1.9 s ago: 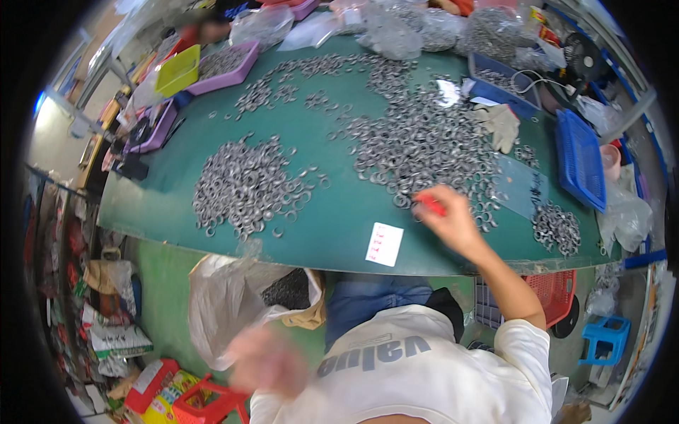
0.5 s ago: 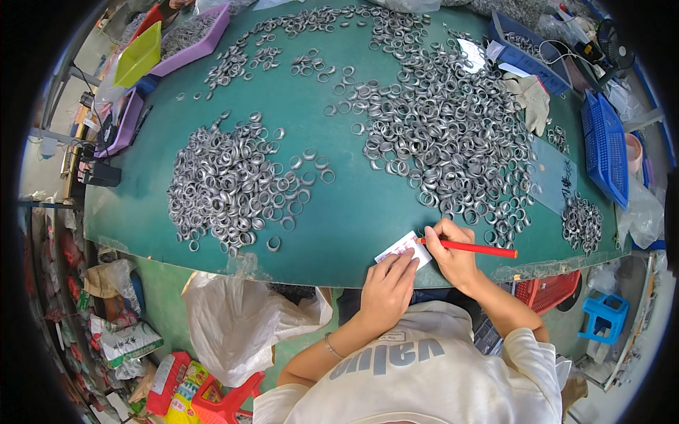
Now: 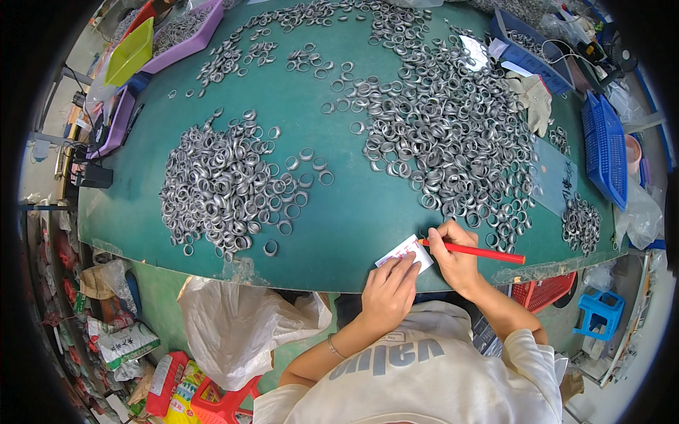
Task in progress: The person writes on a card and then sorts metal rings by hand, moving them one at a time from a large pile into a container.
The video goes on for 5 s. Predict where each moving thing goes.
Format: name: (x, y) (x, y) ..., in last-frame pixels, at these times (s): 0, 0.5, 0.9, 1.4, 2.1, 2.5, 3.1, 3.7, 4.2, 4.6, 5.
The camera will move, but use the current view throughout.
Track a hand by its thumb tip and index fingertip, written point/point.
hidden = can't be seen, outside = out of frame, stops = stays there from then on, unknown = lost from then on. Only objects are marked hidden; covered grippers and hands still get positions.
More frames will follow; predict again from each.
red pen: (472, 250) (468, 253) (468, 253) (473, 247) (469, 251) (470, 250) (470, 252) (471, 250) (470, 252) (469, 251) (485, 235)
right hand: (426, 232)/(434, 243) (421, 235)/(429, 242) (423, 233)/(433, 242) (429, 229)/(435, 240) (426, 230)/(432, 241) (427, 233)/(434, 244) (425, 233)/(434, 244) (427, 232)/(435, 244) (426, 232)/(436, 245) (427, 231)/(438, 245) (444, 218)/(445, 235)

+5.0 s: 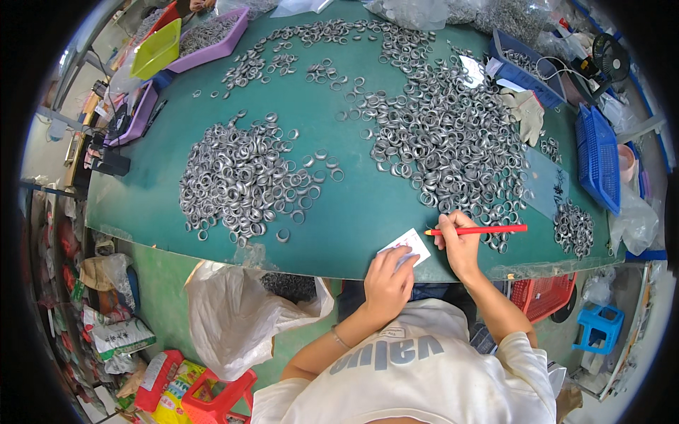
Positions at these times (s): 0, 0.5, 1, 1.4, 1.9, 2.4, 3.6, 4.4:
white card with red writing: (405, 248) (408, 244) (558, 140) (547, 126) (541, 122) (552, 127) stops
red pen: (476, 230) (493, 273) (576, 175) (550, 128) (540, 125) (555, 133) stops
left hand: (409, 268)/(413, 253) (405, 254)/(402, 229) (407, 240)/(404, 213) (376, 246)/(379, 231) (388, 247)/(379, 223) (332, 301)/(310, 285) (351, 311)/(347, 308) (352, 310)/(349, 308)
right hand: (440, 216)/(441, 232) (461, 241)/(451, 232) (561, 150)/(557, 149) (560, 133)/(561, 134) (552, 117)/(554, 112) (331, 167)/(319, 151) (334, 211)/(330, 207) (341, 174)/(341, 164)

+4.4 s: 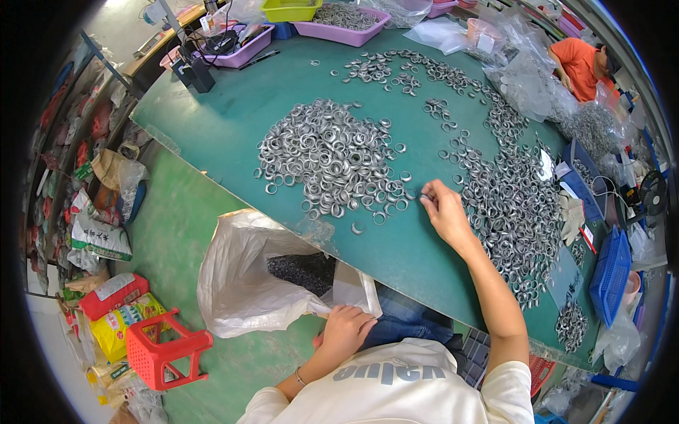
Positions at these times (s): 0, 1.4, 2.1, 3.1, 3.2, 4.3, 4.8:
right hand: (423, 201)/(426, 193) (401, 219)/(405, 208) (388, 214)/(392, 208) (402, 192)/(400, 184) (404, 191)/(402, 182) (402, 189)/(409, 185) (342, 274)/(343, 263)

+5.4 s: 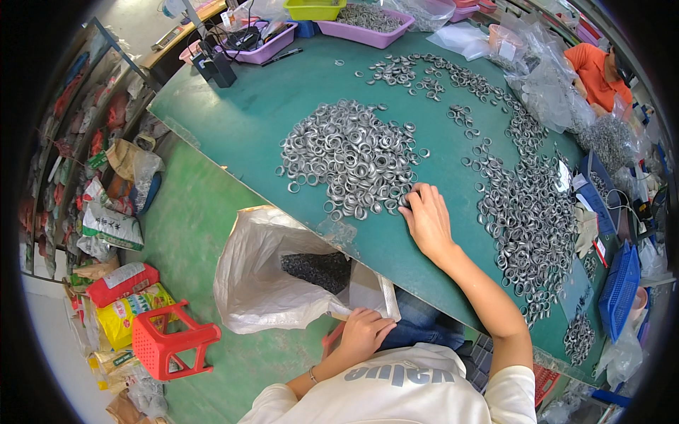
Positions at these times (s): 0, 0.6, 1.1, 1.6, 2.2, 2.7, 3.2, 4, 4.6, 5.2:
right hand: (404, 209)/(408, 201) (372, 249)/(373, 240) (412, 204)/(415, 203) (364, 261)/(368, 253) (411, 208)/(411, 203) (367, 266)/(368, 255) (401, 222)/(408, 217) (369, 254)/(376, 244) (407, 211)/(412, 201) (393, 203)/(394, 186)

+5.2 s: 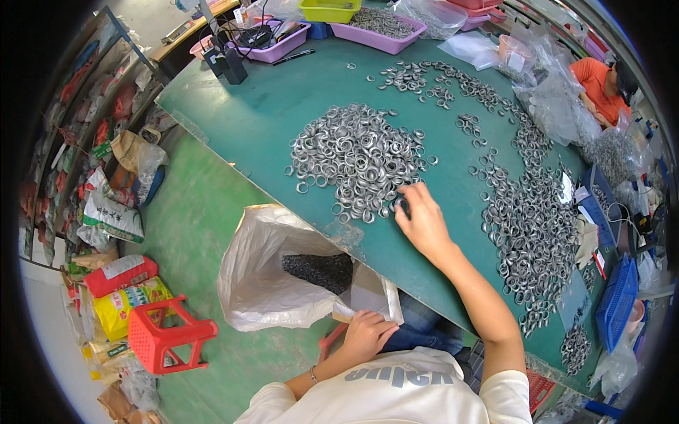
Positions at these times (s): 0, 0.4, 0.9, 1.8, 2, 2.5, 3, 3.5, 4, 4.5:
right hand: (399, 207)/(402, 192) (417, 207)/(417, 202) (398, 222)/(406, 213) (359, 287)/(360, 275) (372, 213)/(377, 193) (395, 208)/(396, 189) (430, 225)/(430, 217) (448, 217)/(447, 210) (433, 224)/(437, 217) (438, 230)/(441, 222)

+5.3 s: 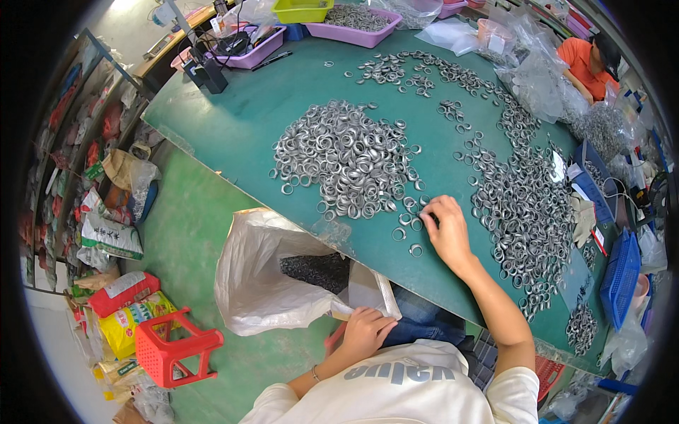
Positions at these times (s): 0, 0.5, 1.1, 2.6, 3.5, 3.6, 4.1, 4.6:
right hand: (423, 217)/(427, 211) (418, 226)/(422, 221) (431, 225)/(435, 217) (413, 211)/(417, 205) (409, 226)/(412, 218) (403, 237)/(406, 228) (361, 290)/(361, 280) (412, 251)/(420, 244)

